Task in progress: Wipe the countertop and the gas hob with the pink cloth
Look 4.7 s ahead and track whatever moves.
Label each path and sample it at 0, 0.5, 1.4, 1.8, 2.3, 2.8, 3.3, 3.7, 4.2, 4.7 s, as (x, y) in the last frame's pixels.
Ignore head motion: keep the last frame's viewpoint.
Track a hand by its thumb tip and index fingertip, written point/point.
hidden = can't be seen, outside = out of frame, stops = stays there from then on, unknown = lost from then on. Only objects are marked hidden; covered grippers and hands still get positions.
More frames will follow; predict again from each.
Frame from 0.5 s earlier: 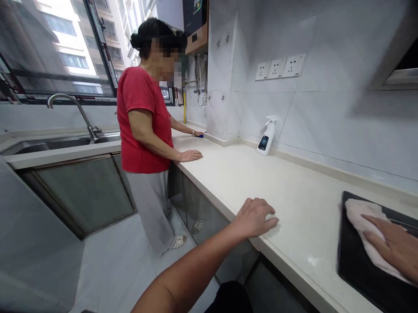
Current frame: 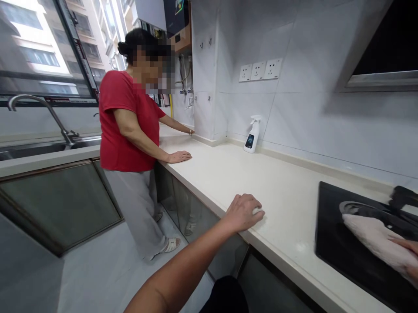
pink cloth: hidden hidden (333, 183) (363, 191) (363, 191) (324, 197) (381, 236) outside (393, 204) outside
left hand: (263, 213)/(261, 211) (261, 210)/(261, 209) (260, 205)/(260, 204) stops

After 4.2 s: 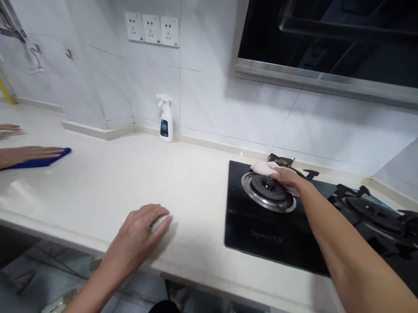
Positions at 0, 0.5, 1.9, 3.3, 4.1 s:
pink cloth: (266, 170) (293, 191) (232, 211) (308, 207) (304, 237)
right hand: (270, 175)/(269, 171) (286, 188)/(287, 189) (249, 232)/(235, 215) (323, 199)/(331, 189) (299, 232)/(294, 221)

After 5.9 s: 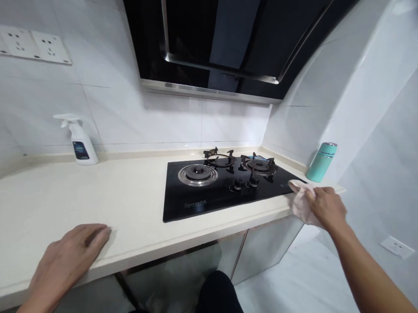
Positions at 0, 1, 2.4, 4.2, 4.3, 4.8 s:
pink cloth: (306, 202) (274, 185) (219, 188) (248, 220) (224, 224) (156, 240)
right hand: (306, 189)/(306, 192) (267, 180)/(265, 177) (206, 197)/(203, 193) (241, 215)/(236, 212) (213, 220)/(212, 213) (147, 217)/(146, 219)

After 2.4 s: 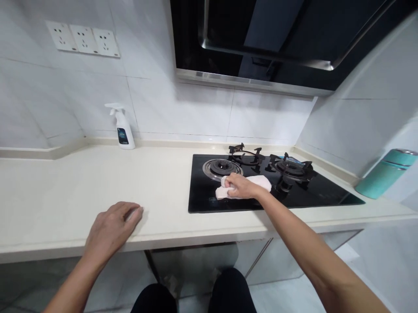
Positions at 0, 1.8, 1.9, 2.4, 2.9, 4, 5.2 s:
pink cloth: (245, 186) (276, 227) (248, 225) (181, 226) (242, 199) (197, 233) (173, 226)
right hand: (230, 194)/(227, 189) (269, 220)/(262, 215) (237, 219)/(236, 211) (175, 204)/(173, 205) (252, 177)/(250, 171) (186, 240)/(186, 225) (151, 254)/(159, 230)

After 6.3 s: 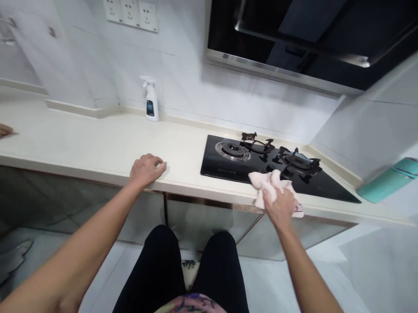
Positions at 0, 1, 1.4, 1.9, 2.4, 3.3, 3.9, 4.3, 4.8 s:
pink cloth: (274, 189) (194, 184) (197, 167) (204, 148) (190, 139) (184, 166) (218, 163) (182, 174) (151, 170)
left hand: (164, 163)/(163, 166) (205, 184)/(200, 169) (208, 160)/(205, 153) (209, 141)/(208, 139) (195, 133)/(191, 131) (189, 161)/(189, 158) (230, 166)/(226, 162) (188, 170)/(189, 167) (160, 164)/(157, 159)
right hand: (266, 191)/(272, 187) (226, 176)/(227, 171) (222, 181)/(225, 173) (218, 188)/(222, 176) unknown

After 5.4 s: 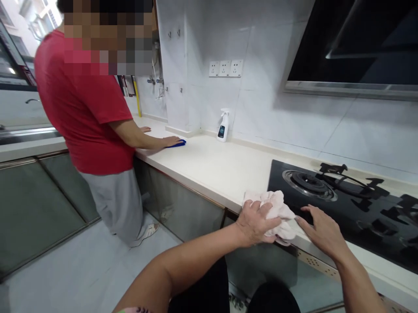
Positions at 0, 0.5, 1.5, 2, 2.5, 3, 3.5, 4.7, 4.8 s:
pink cloth: (272, 216) (201, 185) (211, 181) (230, 161) (263, 162) (262, 172) (278, 170) (198, 177) (199, 180)
left hand: (275, 236)/(280, 219) (200, 197)/(204, 186) (220, 176)/(219, 169) (240, 158)/(234, 151) (271, 158)/(269, 156) (272, 162)/(269, 163) (289, 170)/(284, 165) (205, 171)/(204, 164) (206, 176)/(205, 169)
right hand: (298, 217)/(301, 212) (298, 216)/(301, 212) (296, 220)/(299, 215) (292, 226)/(295, 213) unknown

